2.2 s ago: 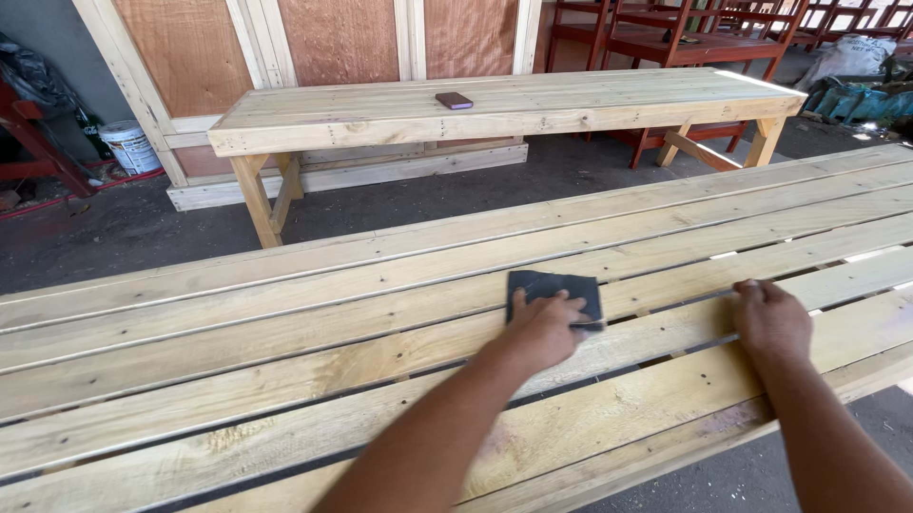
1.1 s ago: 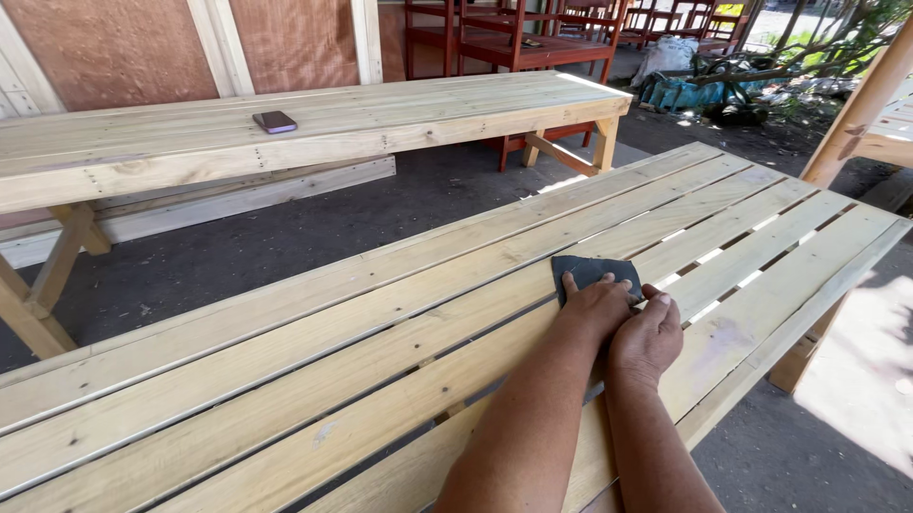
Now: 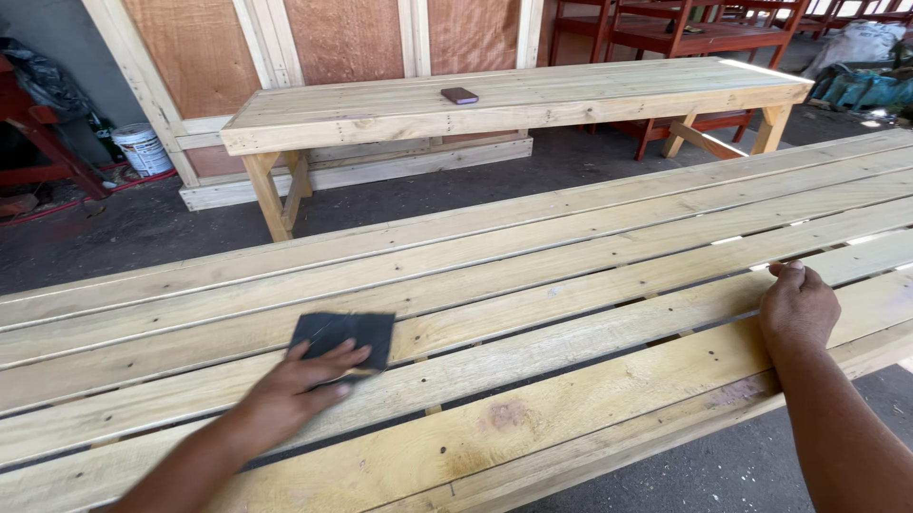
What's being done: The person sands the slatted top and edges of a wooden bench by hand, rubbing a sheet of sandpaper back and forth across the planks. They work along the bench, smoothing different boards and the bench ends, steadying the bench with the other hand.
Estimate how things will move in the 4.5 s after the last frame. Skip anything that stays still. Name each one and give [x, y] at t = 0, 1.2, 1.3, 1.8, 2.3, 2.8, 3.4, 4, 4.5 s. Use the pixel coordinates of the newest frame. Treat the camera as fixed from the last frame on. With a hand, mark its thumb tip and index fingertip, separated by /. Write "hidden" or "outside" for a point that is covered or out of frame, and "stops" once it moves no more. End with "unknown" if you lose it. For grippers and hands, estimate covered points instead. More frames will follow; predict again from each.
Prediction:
dark gray sandpaper sheet: [341, 342] [519, 334] [462, 350] [619, 313] [637, 305] [693, 291] [848, 241] [683, 291] [384, 356]
left hand: [348, 389]/[371, 362] [526, 395]/[547, 379] [467, 400]/[494, 395] [633, 355]/[652, 355] [650, 345]/[665, 346] [710, 332]/[722, 337] [910, 260]/[905, 261] [701, 329]/[720, 329] [394, 412]/[417, 397]
right hand: [798, 261]/[771, 270] [771, 262]/[750, 273] [790, 259]/[767, 270] [837, 261]/[792, 262] [849, 265]/[805, 264] outside outside [894, 269]/[859, 262] [603, 263]/[585, 260]

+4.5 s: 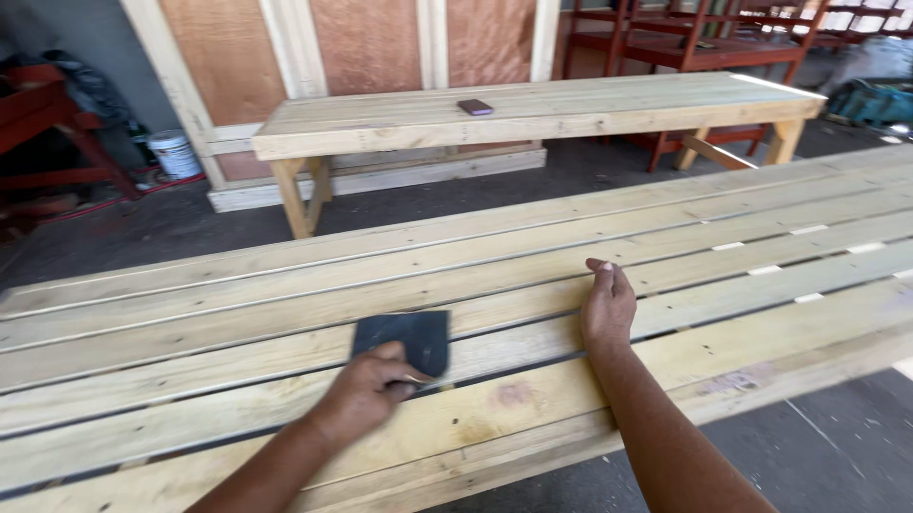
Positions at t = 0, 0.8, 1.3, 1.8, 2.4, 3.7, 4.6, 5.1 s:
dark gray sandpaper sheet: [401, 343] [277, 355] [462, 316] [363, 351] [359, 370] [186, 453] outside outside
left hand: [409, 394]/[430, 381] [324, 355]/[311, 313] [493, 341]/[493, 305] [379, 383]/[392, 345] [389, 400]/[393, 363] [208, 487]/[215, 422] outside outside
right hand: [607, 264]/[590, 262] [545, 265]/[542, 273] [528, 286]/[537, 267] [465, 298]/[475, 274] [440, 293]/[443, 268] [255, 340]/[261, 311] [253, 338]/[262, 309] [234, 339]/[246, 309]

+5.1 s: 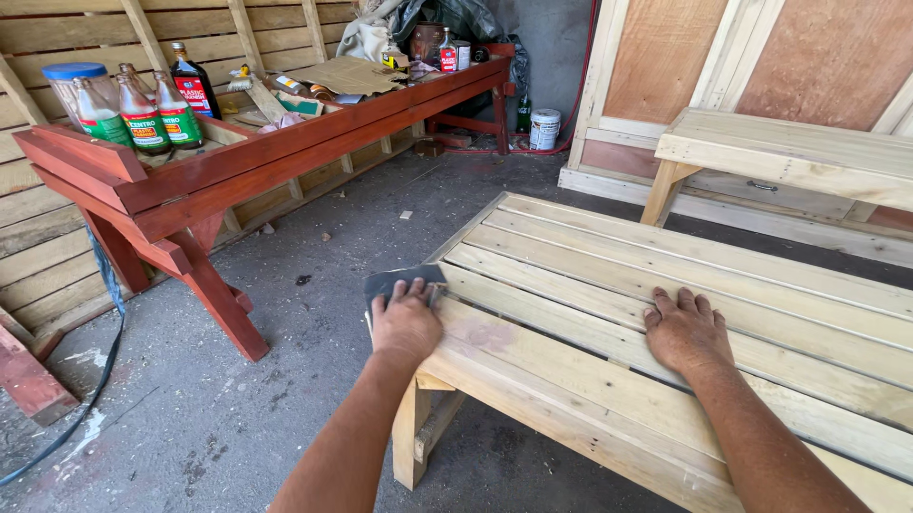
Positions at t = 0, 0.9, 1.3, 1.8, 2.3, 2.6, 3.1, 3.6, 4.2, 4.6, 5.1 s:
dark gray sandpaper sheet: [405, 292] [474, 337] [484, 348] [487, 338] [487, 333] [486, 343] [489, 344] [492, 347] [478, 323] [479, 338] [493, 344]
left hand: [448, 297]/[451, 271] [499, 368]/[502, 328] [506, 384]/[509, 343] [511, 368]/[515, 329] [518, 360]/[516, 327] [518, 372]/[516, 337] [520, 376]/[519, 338] [525, 380]/[523, 347] [506, 349]/[506, 316] [509, 368]/[508, 332] [519, 377]/[519, 342]
right hand: [647, 306]/[655, 285] [634, 305]/[643, 284] [617, 301]/[624, 281] [597, 297]/[607, 277] stops

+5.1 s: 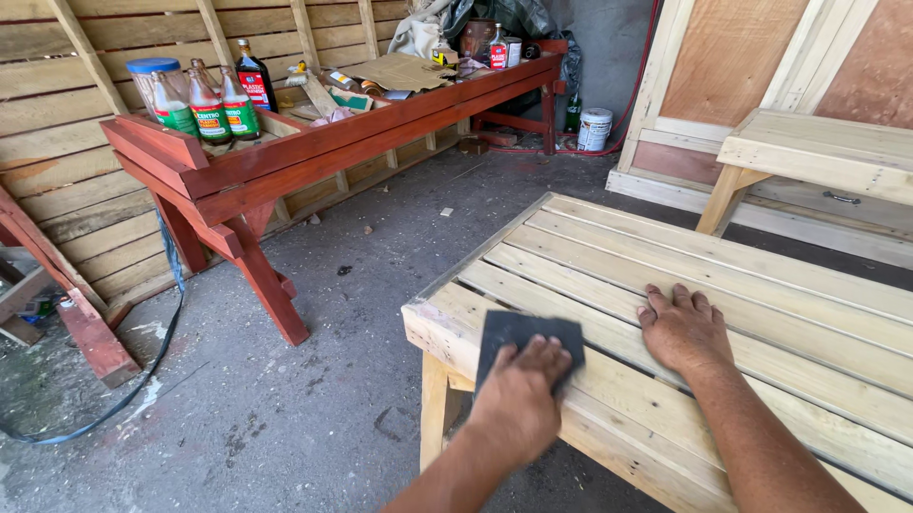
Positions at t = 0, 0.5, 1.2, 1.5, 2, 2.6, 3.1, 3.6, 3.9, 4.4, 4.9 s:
dark gray sandpaper sheet: [529, 349] [507, 337] [443, 290] [439, 316] [428, 315] [418, 291] [427, 286] [460, 266] [466, 289] [466, 284] [482, 273]
left hand: [554, 385]/[556, 349] [537, 372]/[540, 338] [472, 301]/[467, 278] [469, 333]/[469, 309] [458, 331]/[456, 303] [451, 294]/[447, 279] [461, 290]/[454, 272] [497, 271]/[490, 254] [493, 305]/[493, 284] [492, 309]/[493, 285] [502, 300]/[506, 275]
right hand: [642, 306]/[649, 286] [645, 308]/[650, 287] [645, 307]/[650, 287] [644, 308]/[649, 287] [646, 309]/[650, 289] [648, 309]/[652, 288] [645, 308]/[650, 288] [647, 311]/[652, 291] [648, 314]/[654, 292] [652, 323]/[657, 300] [652, 320]/[658, 299]

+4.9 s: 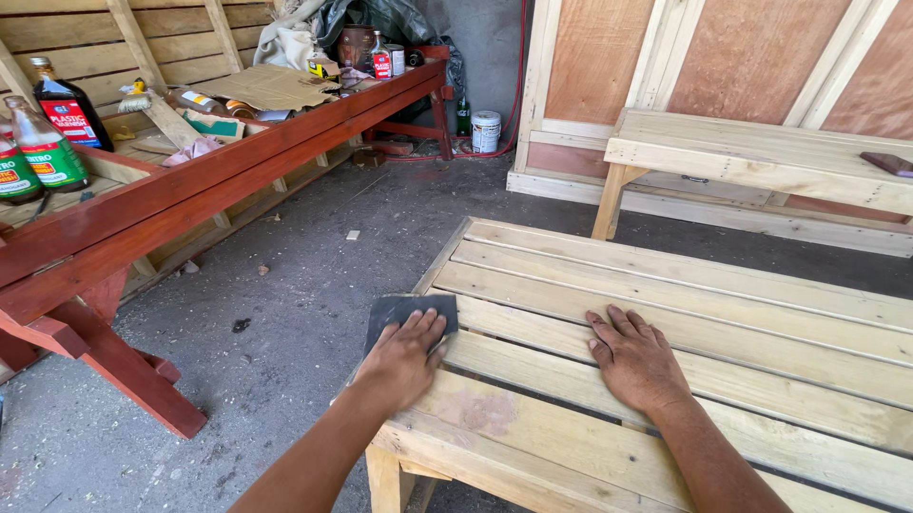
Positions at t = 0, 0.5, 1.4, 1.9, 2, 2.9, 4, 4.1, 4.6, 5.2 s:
dark gray sandpaper sheet: [412, 321] [427, 301] [442, 333] [527, 369] [474, 325] [586, 408] [458, 403] [468, 383] [489, 377] [598, 430]
left hand: [440, 348]/[438, 316] [458, 326]/[456, 298] [471, 361]/[471, 326] [547, 417]/[554, 372] [497, 358]/[502, 315] [604, 460]/[610, 410] [493, 443]/[497, 405] [500, 416]/[503, 384] [519, 411]/[521, 378] [633, 485]/[636, 440]
right hand: [591, 340]/[590, 314] [590, 346]/[593, 317] [589, 343]/[590, 318] [627, 344]/[613, 325] [635, 339]/[623, 321] [683, 313]/[654, 308] [657, 318]/[635, 322] [656, 319]/[634, 323] [657, 320]/[634, 324] [715, 312]/[650, 309]

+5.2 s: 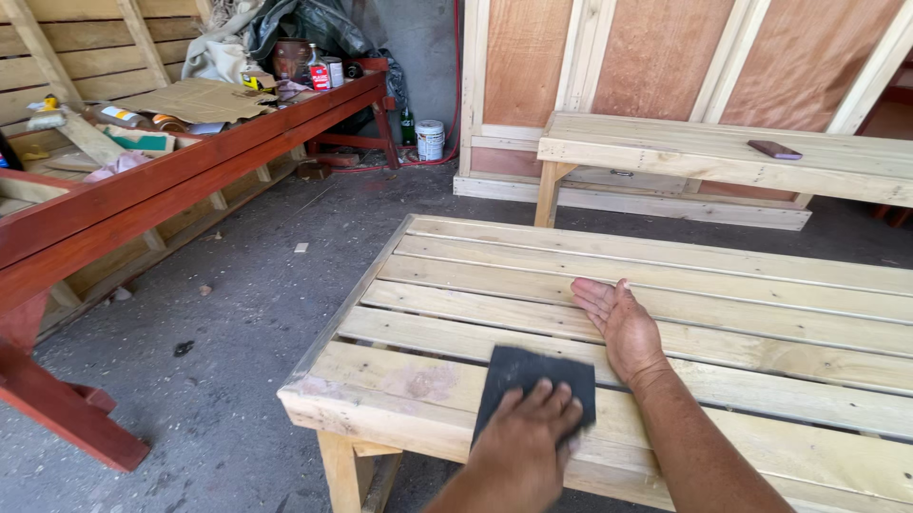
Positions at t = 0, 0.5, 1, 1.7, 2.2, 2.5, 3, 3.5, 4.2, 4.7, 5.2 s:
dark gray sandpaper sheet: [536, 390] [550, 378] [528, 377] [437, 320] [513, 336] [431, 320] [363, 308] [472, 312] [391, 278] [444, 270] [604, 291]
left hand: [567, 432]/[570, 395] [579, 425]/[582, 392] [552, 418]/[559, 383] [459, 362]/[471, 355] [525, 377]/[542, 372] [428, 360]/[440, 356] [378, 347]/[388, 346] [480, 346]/[490, 331] [435, 291]/[440, 277] [466, 281]/[462, 270] [633, 313]/[634, 287]
right hand: [626, 276]/[576, 282] [645, 279]/[592, 282] [638, 279]/[586, 285] [643, 280]/[589, 285] [628, 285]/[593, 289] [608, 288]/[578, 294] [605, 293]/[579, 297] [650, 289]/[623, 293] [662, 305]/[649, 315] [635, 320]/[641, 298] [661, 300]/[659, 303]

